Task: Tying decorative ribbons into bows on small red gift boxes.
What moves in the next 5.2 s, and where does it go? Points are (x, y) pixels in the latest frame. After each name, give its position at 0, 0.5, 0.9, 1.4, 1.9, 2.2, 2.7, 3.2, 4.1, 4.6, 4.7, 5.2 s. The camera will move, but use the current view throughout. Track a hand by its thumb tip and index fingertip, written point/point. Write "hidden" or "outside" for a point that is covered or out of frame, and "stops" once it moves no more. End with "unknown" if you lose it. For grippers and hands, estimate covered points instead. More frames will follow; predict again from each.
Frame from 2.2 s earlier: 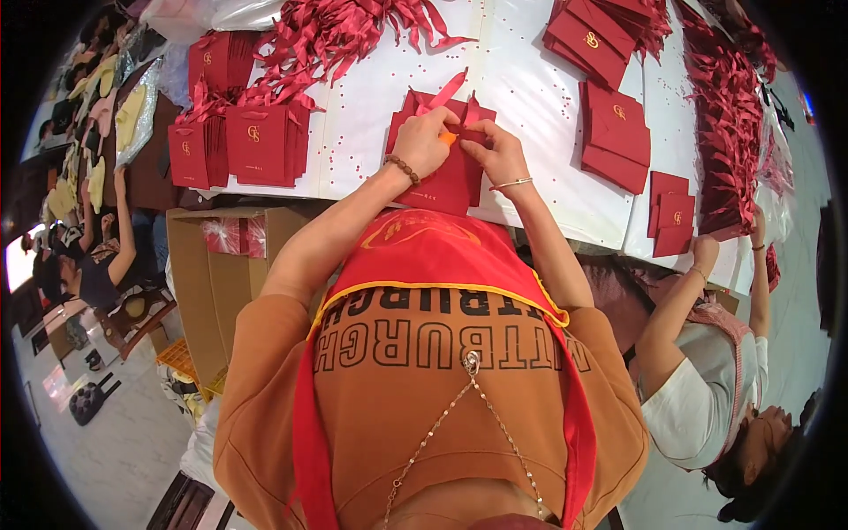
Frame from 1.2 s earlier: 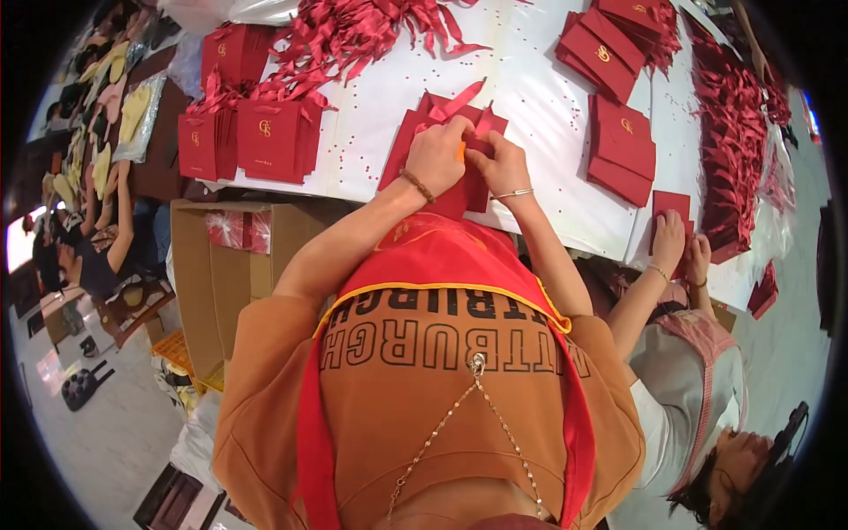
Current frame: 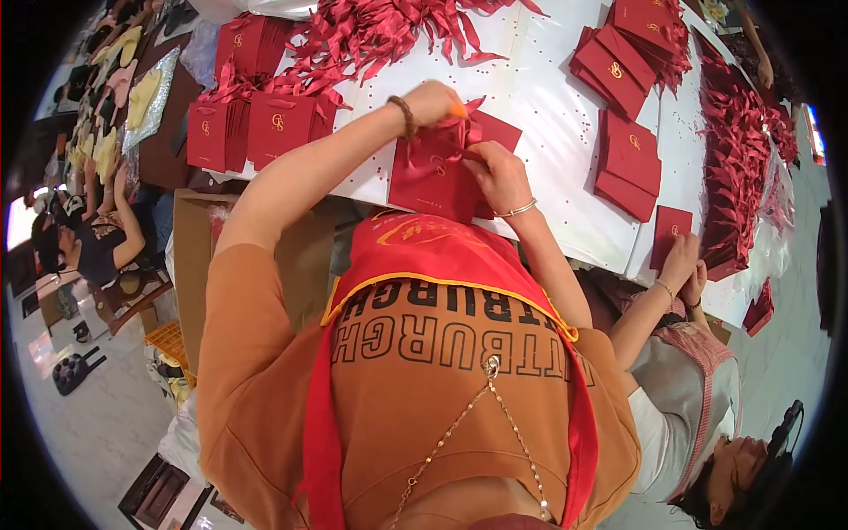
red paper gift bag with gold logo: (435, 179) (432, 180) (426, 177) (423, 176) (420, 176) (430, 174) (406, 179) (273, 118) stops
red paper gift bag with gold logo: (494, 140) (494, 140) (494, 140) (494, 140) (494, 140) (494, 140) (494, 140) (494, 140) (494, 140) (494, 140) (494, 140) (455, 167)
red satin ribbon: (432, 152) (434, 161) (432, 157) (429, 156) (432, 139) (442, 134) (413, 137) (267, 82) (274, 92) stops
left hand: (461, 120)/(459, 125) (447, 109)/(441, 110) (463, 123)/(451, 125) (457, 103)/(441, 116) (445, 75)/(441, 90) (420, 103)/(414, 81) (394, 129)/(378, 97) (253, 98)/(237, 82) (480, 66)/(476, 58) (400, 121)/(398, 117) (402, 122)/(400, 111) (417, 122)/(417, 118)
right hand: (469, 162)/(470, 150) (468, 165)/(471, 153) (464, 165)/(464, 152) (459, 167)/(459, 154) (462, 167)/(463, 153) (471, 153)/(484, 132) (441, 141)/(455, 129) (422, 128)/(426, 111) (448, 153)/(480, 107) (450, 160)/(478, 114) (450, 160)/(478, 114) (452, 163)/(468, 128)

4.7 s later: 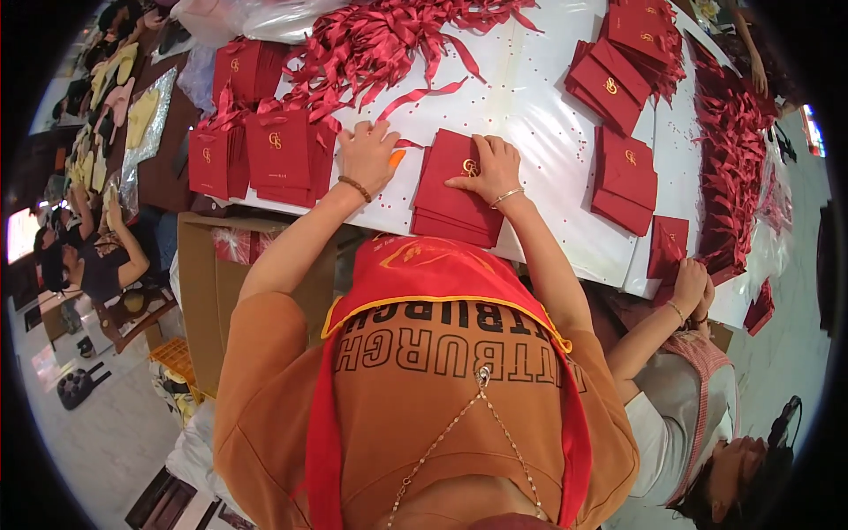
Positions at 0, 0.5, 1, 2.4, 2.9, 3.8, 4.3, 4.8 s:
red paper gift bag with gold logo: (460, 180) (454, 193) (457, 201) stops
red satin ribbon: (404, 143) (417, 143) (434, 163) (418, 193) (420, 189) (425, 175) (428, 170) (445, 148)
left hand: (401, 147)/(398, 137) (415, 148)/(415, 145) (437, 167)/(437, 161) (431, 165)/(417, 161) (436, 166)/(423, 166) (411, 124)/(395, 119) (408, 136)/(405, 131) (441, 161)/(439, 157)
right hand: (449, 184)/(475, 136) (451, 188)/(465, 152) (452, 175)/(458, 156) (446, 185)/(447, 174) (445, 182)/(449, 172) (449, 174)/(454, 160) (450, 169)/(458, 156) (483, 182)/(488, 165)

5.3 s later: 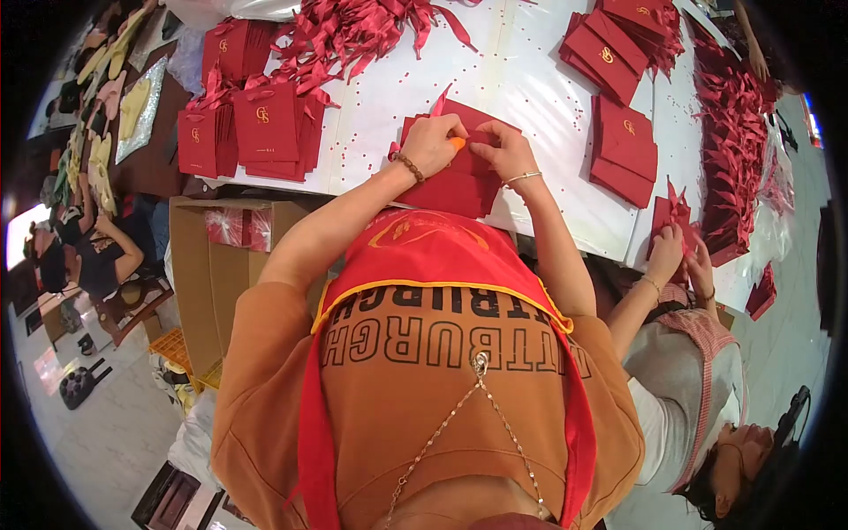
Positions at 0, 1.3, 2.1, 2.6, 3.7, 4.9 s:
red paper gift bag with gold logo: (444, 175) (426, 179) (424, 176) (425, 178) (462, 159) (459, 166)
red satin ribbon: (440, 119) (412, 165) (410, 167) (428, 156) (438, 107) (462, 99)
left hand: (459, 139)/(460, 136) (447, 139)/(437, 141) (443, 144)/(439, 148) (450, 105)/(445, 109) (432, 118)/(411, 98) (345, 87)/(351, 58)
right hand: (474, 147)/(479, 132) (461, 157)/(462, 142) (456, 155)/(458, 145) (458, 153)/(462, 143) (523, 120)/(516, 118) (460, 134)/(461, 118)

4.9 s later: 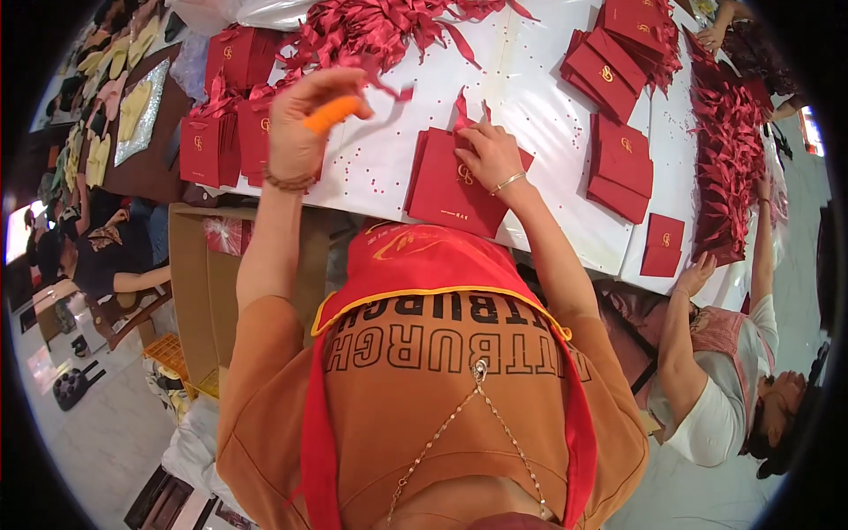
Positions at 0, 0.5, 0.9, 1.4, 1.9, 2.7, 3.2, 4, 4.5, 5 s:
red satin ribbon: (382, 83) (405, 173) (388, 185) (434, 168) (446, 150) (365, 183) (423, 166) (408, 181) (413, 172) (401, 146)
left hand: (356, 106)/(363, 77) (431, 151)/(438, 143) (430, 128)/(435, 122) (453, 150)/(454, 147) (442, 151)/(442, 147) (448, 151)/(448, 148) (453, 147)/(448, 143) (462, 115)/(456, 119) (378, 201)/(384, 151) (360, 122)/(375, 113)
right hand: (462, 151)/(463, 135) (455, 159)/(463, 143) (456, 160)/(465, 142) (456, 160)/(466, 142) (458, 163)/(463, 142) (461, 161)/(461, 144) (461, 164)/(465, 148) (457, 166)/(460, 154) (474, 157)/(475, 137) (454, 152)/(457, 136)

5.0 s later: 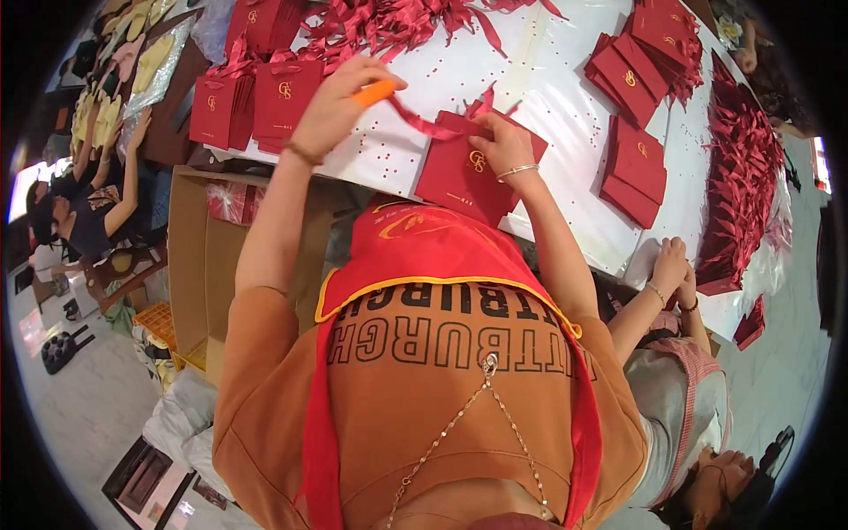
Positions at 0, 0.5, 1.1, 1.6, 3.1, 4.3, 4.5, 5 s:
red satin ribbon: (482, 105) (467, 102) stops
red satin ribbon: (421, 122) (470, 121) (487, 144) (489, 132) (486, 138) (492, 134) (491, 133) (484, 136)
left hand: (386, 89)/(401, 83) (458, 126)/(453, 123) (489, 154)/(481, 152) (481, 139)/(484, 139) (482, 145)/(474, 147) (487, 147)/(480, 146) (484, 147)/(478, 148) (479, 150)/(474, 156)
right hand: (473, 136)/(477, 120) (502, 157)/(508, 141) (499, 146)/(504, 144) (500, 141)/(504, 144) (496, 153)/(496, 139) stops

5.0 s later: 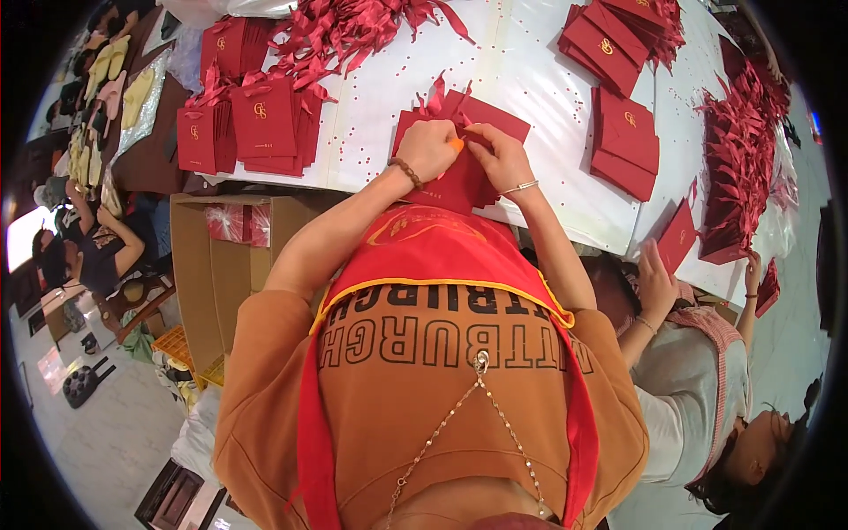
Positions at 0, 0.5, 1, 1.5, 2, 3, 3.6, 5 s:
red paper gift bag with gold logo: (437, 170) (432, 167) (430, 167) (428, 165) (421, 164) (262, 110) stops
red paper gift bag with gold logo: (490, 125) (490, 125) (490, 125) (490, 125) (490, 125) (490, 125) (468, 140) (461, 157)
red satin ribbon: (461, 126) (431, 165) (414, 172) (421, 150) (432, 108) (253, 76) stops
left hand: (457, 141)/(454, 148) (465, 131)/(458, 122) (461, 124)/(456, 127) (445, 93)/(444, 101) (423, 40)/(421, 38) (248, 96)/(231, 87) (355, 38)/(354, 27) (432, 120)/(436, 118)
right hand: (473, 145)/(469, 128) (473, 146)/(473, 129) (465, 148)/(470, 132) (471, 146)/(475, 131) (458, 160)/(463, 137) (424, 125)/(422, 111) (483, 134)/(482, 125) (457, 140)/(465, 122)

